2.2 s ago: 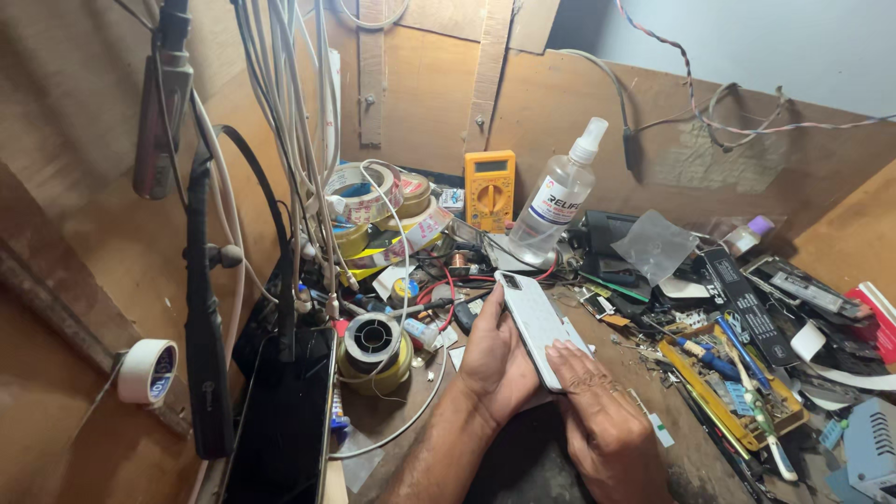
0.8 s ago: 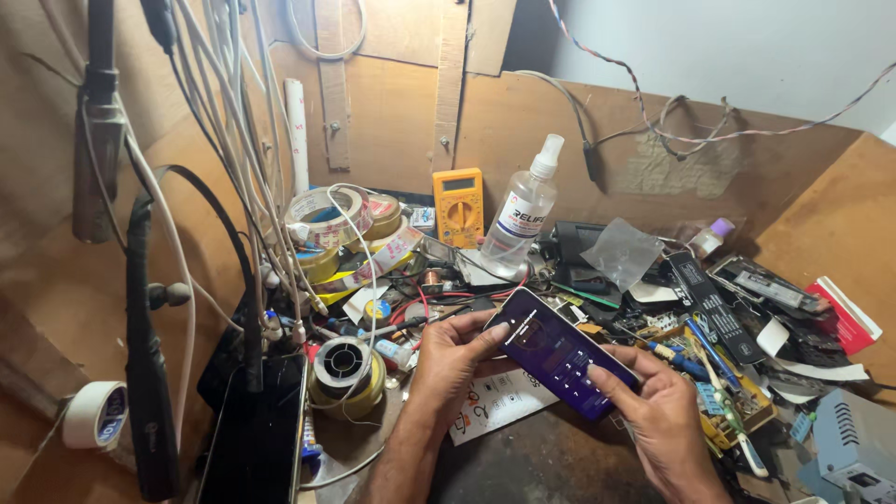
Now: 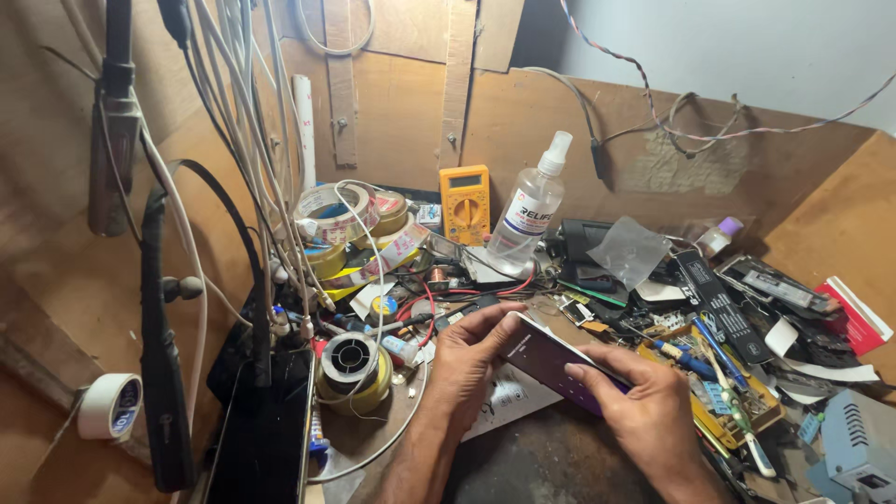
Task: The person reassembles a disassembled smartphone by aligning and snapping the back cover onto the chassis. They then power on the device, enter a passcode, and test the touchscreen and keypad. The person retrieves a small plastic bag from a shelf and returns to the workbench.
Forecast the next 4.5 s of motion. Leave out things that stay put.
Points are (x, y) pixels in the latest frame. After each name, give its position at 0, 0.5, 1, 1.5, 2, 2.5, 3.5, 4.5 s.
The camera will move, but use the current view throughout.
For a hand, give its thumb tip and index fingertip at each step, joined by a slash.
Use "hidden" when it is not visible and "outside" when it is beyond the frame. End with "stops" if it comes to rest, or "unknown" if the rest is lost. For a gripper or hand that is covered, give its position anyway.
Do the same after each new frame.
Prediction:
smartphone with white back: (557, 364) (534, 349) (559, 365) (559, 366) (556, 359) (566, 326) (560, 326) (548, 321)
left hand: (511, 321)/(521, 307) (506, 319)/(514, 313) (506, 316)/(516, 309) (500, 315)/(510, 307) (485, 308)/(494, 301) (516, 307)/(506, 274) (556, 293)/(557, 275) (522, 272)/(528, 262)
right hand: (575, 370)/(577, 346) (526, 340)/(526, 322) (578, 378)/(588, 351) (585, 397)/(597, 355) (610, 389)/(617, 366) (625, 335)/(625, 315) (591, 307)/(588, 291) (574, 312)/(581, 278)

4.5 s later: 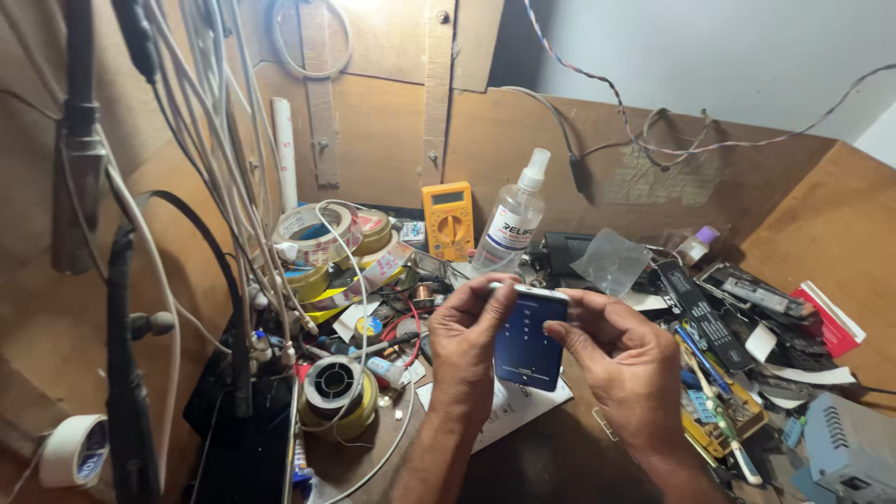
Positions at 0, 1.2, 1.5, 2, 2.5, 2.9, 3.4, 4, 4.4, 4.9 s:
smartphone with white back: (532, 336) (521, 363) (521, 366) (504, 357) (478, 345) (526, 365) (521, 360) (537, 356) (539, 394) (522, 351)
left hand: (505, 288)/(510, 278) (466, 298)/(473, 299) (465, 299)/(471, 298) (463, 300)/(467, 299) (469, 299)/(474, 300) (470, 298)/(479, 293) (464, 294)/(475, 294) (455, 301)/(487, 319) (506, 329)/(573, 367) (458, 311)/(538, 325)
right hand: (556, 326)/(563, 292) (558, 403)/(564, 378) (560, 403)/(565, 379) (524, 370)/(526, 363) (477, 321)/(480, 317) (606, 362)/(589, 347) (592, 399)/(579, 386) (612, 353)/(592, 362) (569, 305)/(558, 329) (576, 396)/(584, 372)

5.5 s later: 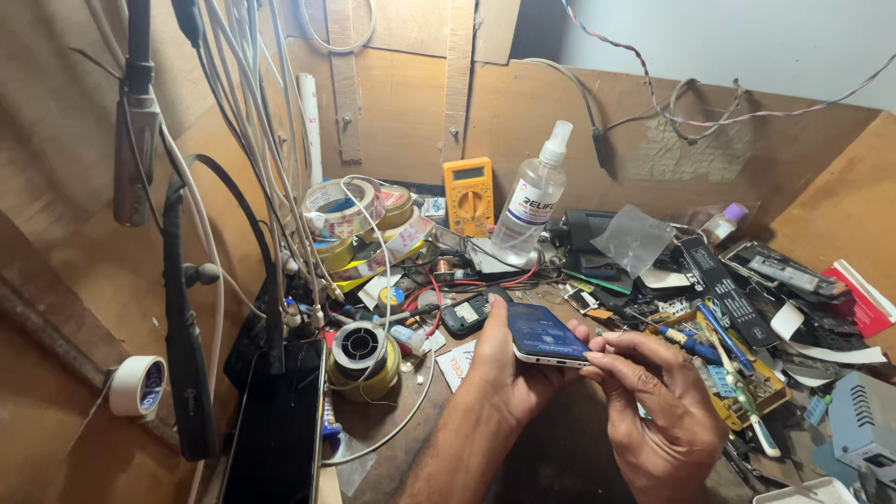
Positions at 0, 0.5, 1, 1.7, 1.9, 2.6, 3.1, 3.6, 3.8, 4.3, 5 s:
smartphone with white back: (547, 336) (548, 337) (547, 340) (550, 340) (559, 344) (558, 347) (546, 323) (541, 332) (534, 335) stops
left hand: (487, 300)/(555, 313) (492, 301)/(563, 315) (496, 303)/(560, 316) (500, 305)/(563, 316) (496, 310)/(572, 327) (500, 308)/(573, 323) (493, 290)/(564, 282) (492, 290)/(555, 281) (484, 291)/(546, 283) (476, 301)/(533, 295) (484, 296)/(544, 288)
right hand: (597, 363)/(595, 349) (582, 363)/(592, 352) (569, 369)/(572, 351) (560, 377)/(564, 355) (616, 367)/(624, 341) (606, 379)/(619, 359) (617, 388)/(588, 374) (597, 393)/(577, 378) (600, 391)/(570, 380) (591, 397)/(572, 376) (587, 400)/(575, 381)

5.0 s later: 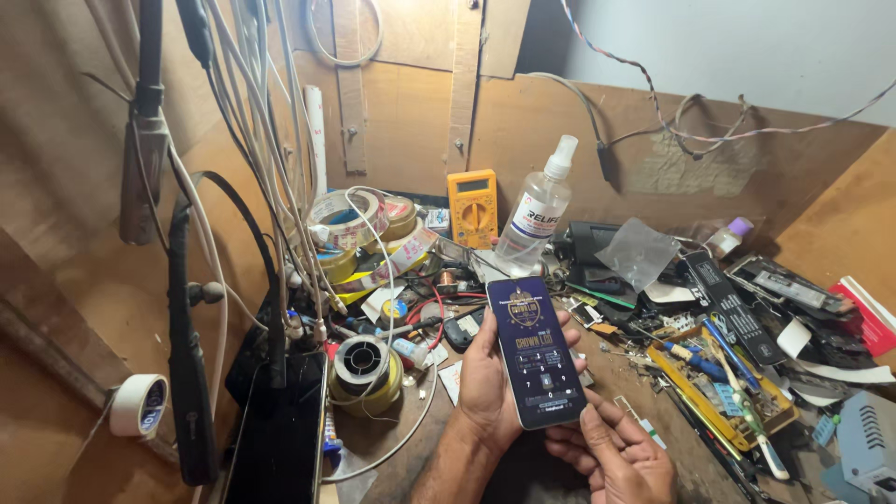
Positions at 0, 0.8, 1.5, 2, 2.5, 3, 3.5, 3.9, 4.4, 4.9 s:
left hand: (487, 308)/(547, 300) (482, 294)/(549, 323) (484, 295)/(547, 320) (488, 294)/(547, 327) (467, 296)/(553, 327) (468, 300)/(559, 327) (479, 302)/(566, 327) (464, 296)/(547, 304) stops
right hand: (590, 414)/(578, 394) (575, 424)/(568, 404) (606, 412)/(573, 405) (608, 410)/(575, 405) (608, 408)/(573, 406) (618, 412)/(594, 400) (595, 441)/(587, 412) (592, 425)/(582, 412) (602, 432)/(596, 425) (603, 434)/(593, 428)

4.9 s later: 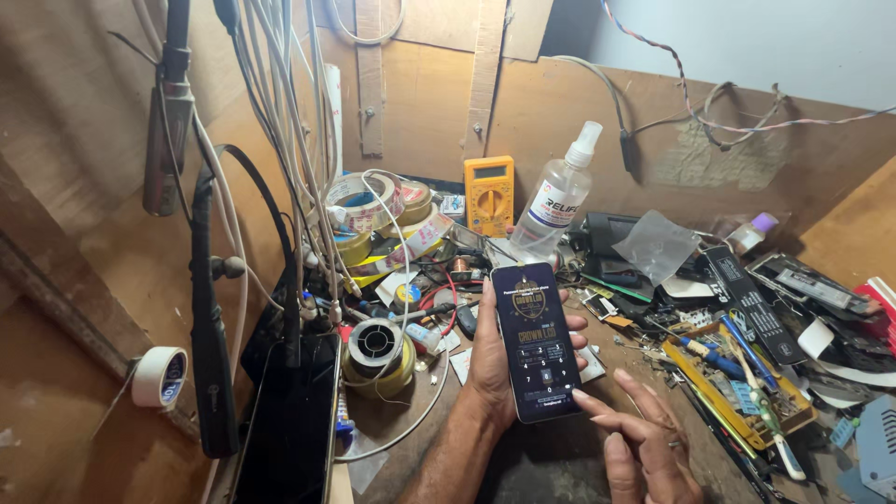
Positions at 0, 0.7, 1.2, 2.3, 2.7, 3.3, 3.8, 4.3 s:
left hand: (479, 281)/(563, 292) (484, 281)/(567, 295) (490, 283)/(564, 285) (500, 291)/(561, 293) (502, 292)/(562, 293) (495, 290)/(575, 304) (478, 288)/(573, 313) (459, 292)/(533, 296)
right hand: (614, 425)/(604, 420) (609, 427)/(603, 411) (529, 425)/(549, 376) (523, 348)/(554, 275) (516, 357)/(539, 288) (642, 331)/(654, 292) (655, 369)/(646, 345) (611, 384)/(576, 375)

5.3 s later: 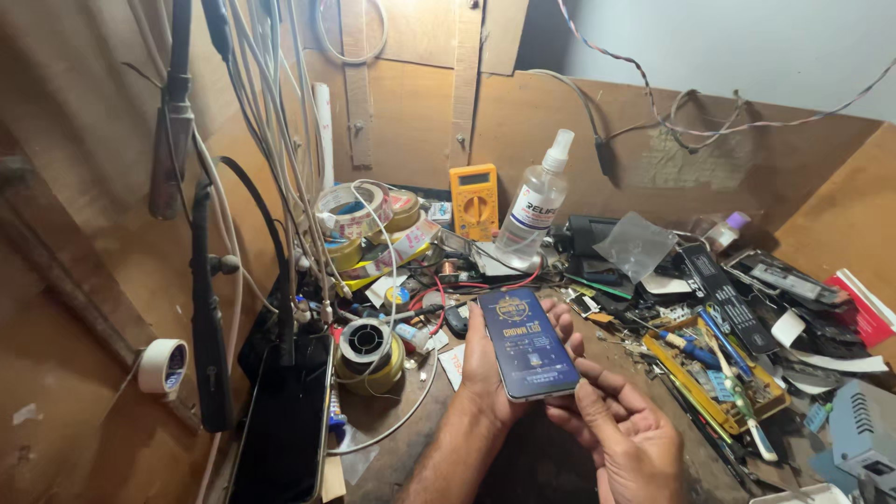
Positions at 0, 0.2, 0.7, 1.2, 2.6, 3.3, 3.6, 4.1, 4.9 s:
smartphone with white back: (529, 343) (526, 337) (534, 334) (534, 340) (511, 330) (514, 335) (525, 337) stops
left hand: (467, 302)/(550, 298) (464, 287)/(545, 282) (474, 284)/(563, 297) (475, 283)/(562, 296) (449, 280)/(520, 288) (437, 293)/(505, 298) (453, 305)/(527, 312) (468, 309)/(543, 320) (454, 286)/(532, 286)
right hand: (587, 390)/(578, 369) (585, 393)/(572, 376) (587, 388)/(563, 379) (591, 385)/(559, 383) (594, 369)/(550, 362) (588, 367)/(558, 351) (583, 366)/(574, 340) (590, 370)/(580, 343) (577, 396)/(589, 361)

